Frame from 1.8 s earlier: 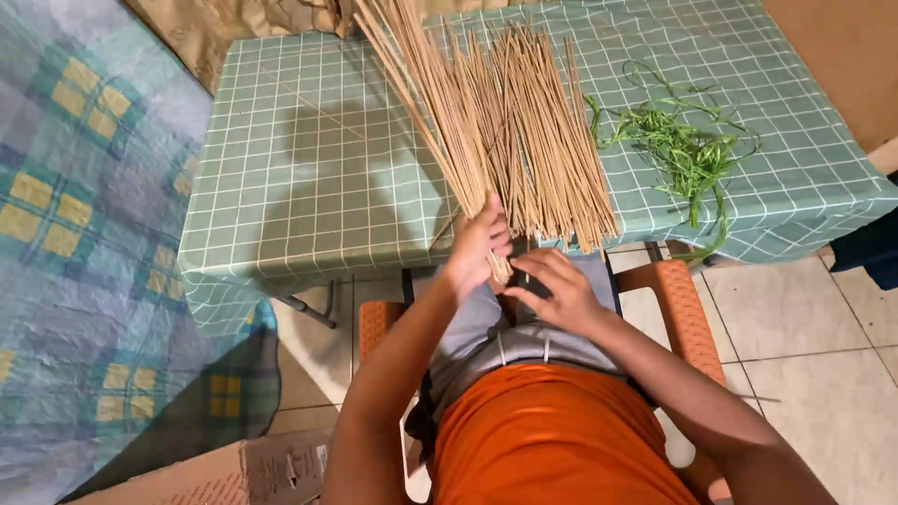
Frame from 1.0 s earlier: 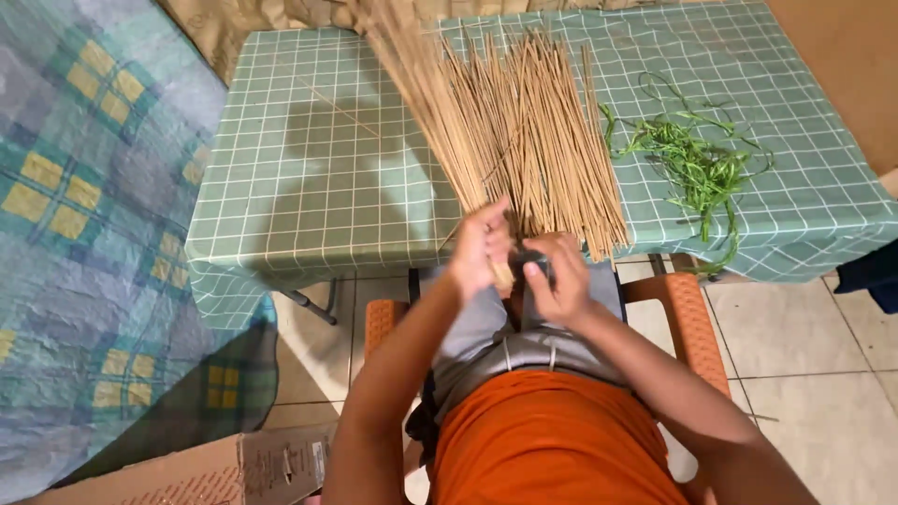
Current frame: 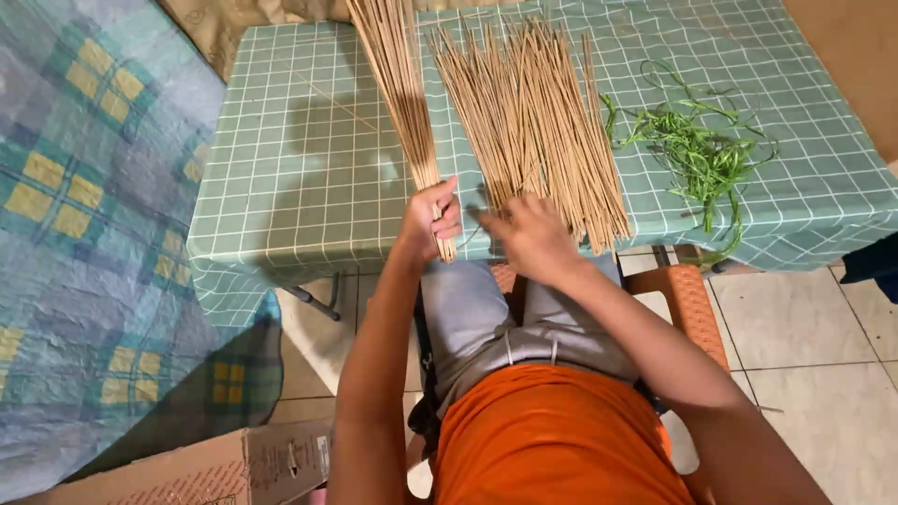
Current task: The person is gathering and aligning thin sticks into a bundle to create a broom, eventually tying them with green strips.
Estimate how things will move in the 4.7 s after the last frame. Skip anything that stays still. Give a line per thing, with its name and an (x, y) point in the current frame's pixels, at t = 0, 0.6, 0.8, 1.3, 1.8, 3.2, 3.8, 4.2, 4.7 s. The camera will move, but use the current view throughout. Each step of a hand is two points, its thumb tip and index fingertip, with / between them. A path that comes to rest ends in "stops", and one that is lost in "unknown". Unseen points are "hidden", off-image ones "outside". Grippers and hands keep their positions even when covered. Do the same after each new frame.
bundle of thin sticks: (407, 105) (431, 108) (430, 107) (428, 117) (437, 119) (431, 124) (474, 123) (482, 123) (458, 124)
single thin stick: hidden hidden hidden hidden hidden (522, 163) (497, 176) hidden hidden
left hand: (455, 179)/(442, 202) (475, 185)/(461, 208) (476, 183)/(463, 209) (487, 174)/(496, 204) (492, 184)/(502, 212) (481, 182)/(493, 203) (523, 199)/(518, 225) (520, 195)/(513, 229) (504, 189)/(497, 217)
right hand: (504, 231)/(492, 223) (505, 248)/(503, 239) (503, 230)/(509, 233) (511, 284)/(505, 266) (512, 288)/(512, 275) (540, 296)/(543, 307) (510, 314)/(511, 302) (543, 273)/(545, 247) (543, 238)/(534, 232)

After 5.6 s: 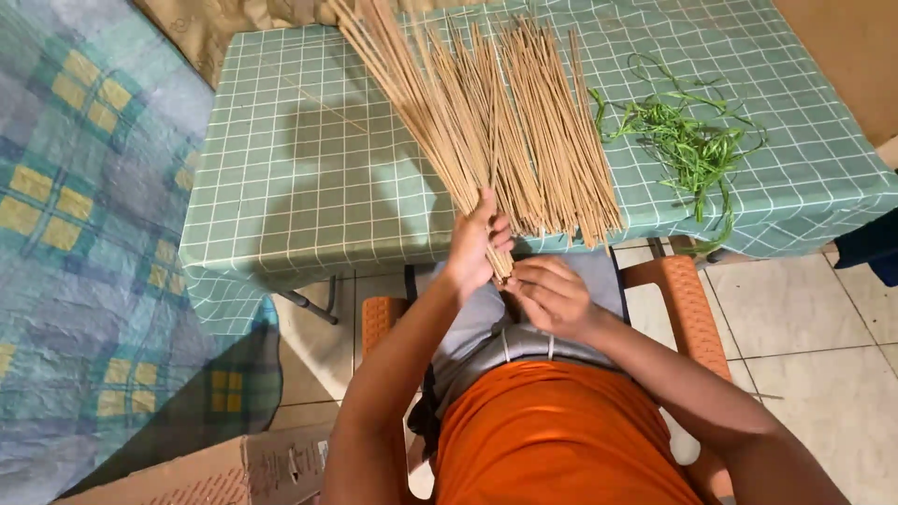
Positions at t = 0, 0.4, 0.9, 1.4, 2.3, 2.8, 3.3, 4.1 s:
bundle of thin sticks: (434, 129) (440, 130) (415, 124) (400, 120) (411, 115) (437, 113) (445, 124) (464, 122)
single thin stick: hidden hidden hidden hidden (545, 156) (496, 153) (456, 181) hidden
left hand: (484, 180)/(495, 208) (496, 189)/(495, 221) (474, 175)/(472, 206) (470, 180)/(465, 208) (472, 176)/(481, 203) (494, 181)/(508, 199) (437, 181)/(494, 198) (514, 192)/(499, 227)
right hand: (507, 282)/(517, 293) (511, 282)/(513, 266) (523, 252)/(522, 228) (543, 229)/(540, 226) (566, 263)/(574, 257) (524, 294)/(530, 286) (514, 329)/(499, 315) (509, 284)/(514, 261)

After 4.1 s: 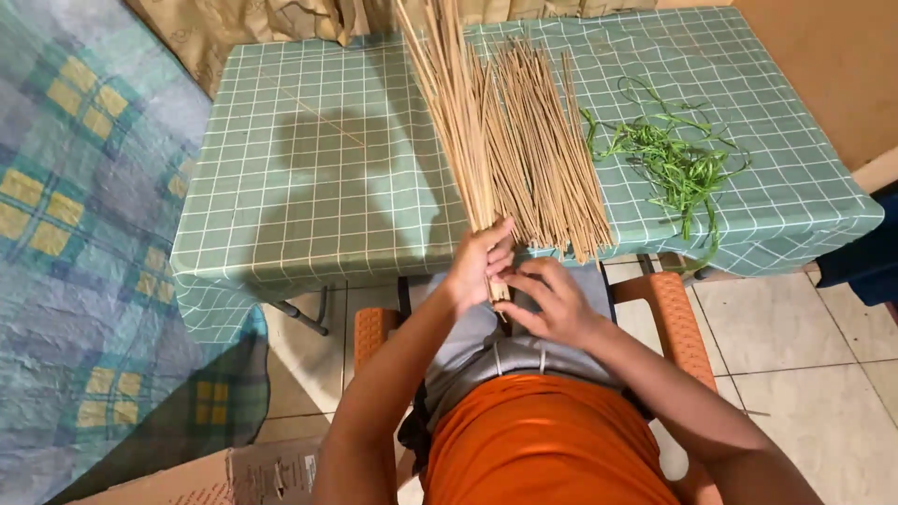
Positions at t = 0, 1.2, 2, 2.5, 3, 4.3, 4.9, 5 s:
bundle of thin sticks: (462, 140) (426, 138) (458, 146) (422, 133) (417, 137) (455, 147) (467, 151) (471, 149)
single thin stick: hidden hidden hidden hidden hidden (508, 185) (535, 179) hidden
left hand: (509, 209)/(494, 242) (473, 194)/(484, 216) (501, 207)/(492, 237) (482, 199)/(472, 225) (476, 198)/(468, 224) (501, 207)/(511, 226) (512, 215)/(512, 237) (510, 217)/(512, 233)
right hand: (503, 299)/(508, 276) (502, 284)/(506, 287) (512, 277)/(504, 253) (526, 244)/(521, 241) (555, 239)/(554, 246) (504, 301)/(506, 309) (535, 256)/(535, 245) (555, 220)/(557, 201)

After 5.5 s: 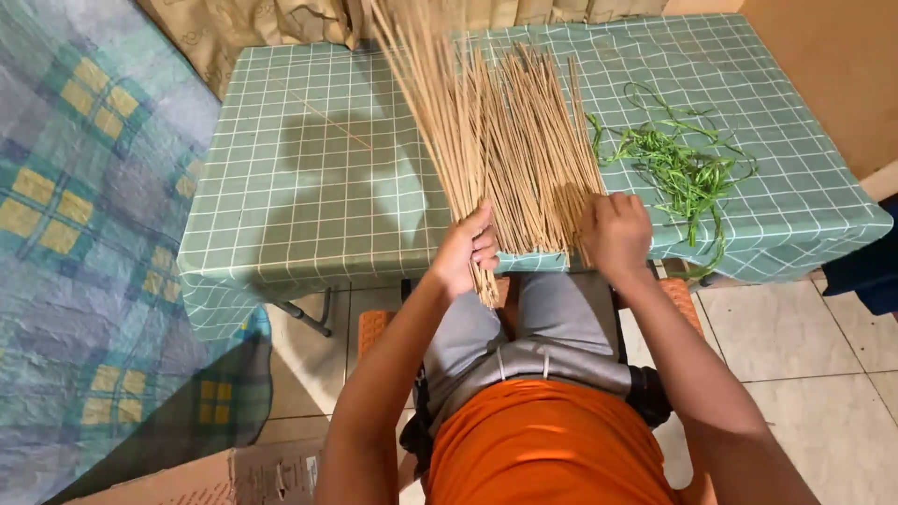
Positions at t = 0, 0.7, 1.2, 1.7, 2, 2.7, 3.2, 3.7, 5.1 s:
bundle of thin sticks: (452, 144) (406, 151) (406, 135) (399, 136) (378, 169) (365, 212) (360, 216) (374, 228) (344, 206)
green tying strip: hidden hidden hidden hidden hidden (606, 121) outside (550, 188) (504, 222)
left hand: (489, 198)/(484, 227) (481, 194)/(488, 216) (508, 189)/(504, 222) (513, 183)/(513, 220) (541, 205)/(541, 227) (499, 222)/(502, 230) (497, 229)/(509, 236) (490, 215)/(508, 193) (492, 195)/(505, 203)
right hand: (590, 204)/(589, 204) (501, 307)/(498, 304) (517, 257)/(518, 255) (516, 253)/(531, 213) (540, 254)/(548, 221) (624, 159)/(608, 145) outside/(683, 44) (535, 193)/(531, 208) (536, 226)/(526, 216)

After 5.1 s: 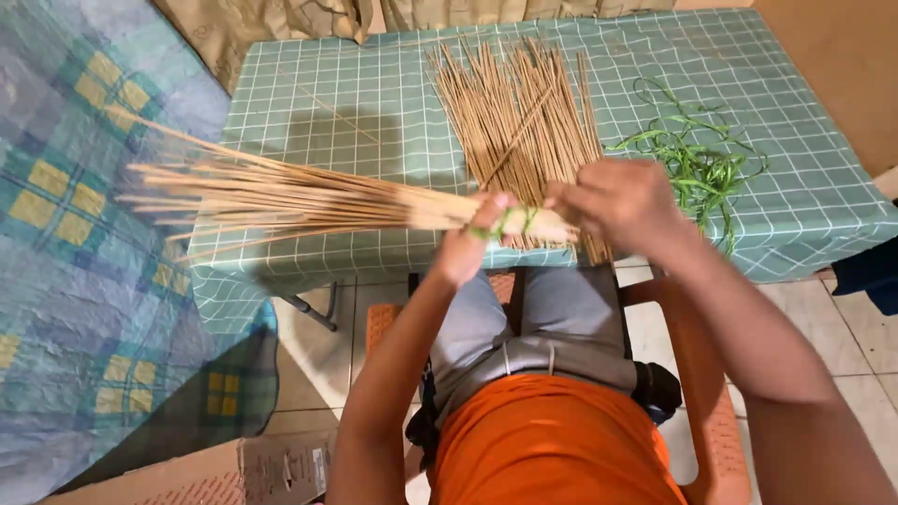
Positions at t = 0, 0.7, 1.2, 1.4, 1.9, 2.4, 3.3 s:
bundle of thin sticks: (358, 203) (389, 216) (385, 203) (360, 209) (360, 214) (378, 200) (353, 219)
green tying strip: (516, 222) (517, 228) (514, 240) (512, 241) (506, 235) (519, 252) (504, 229)
left hand: (505, 194)/(517, 203) (504, 204)/(513, 212) (501, 218)/(517, 230) (504, 219)/(510, 227) (487, 214)/(501, 222) (509, 224)/(517, 235) (490, 206)/(491, 214)
right hand: (549, 225)/(539, 216) (544, 262)/(535, 252) (531, 271)/(529, 268) (549, 226)/(541, 225) (541, 236)/(544, 227) (547, 222)/(554, 223) (536, 258)/(525, 252)

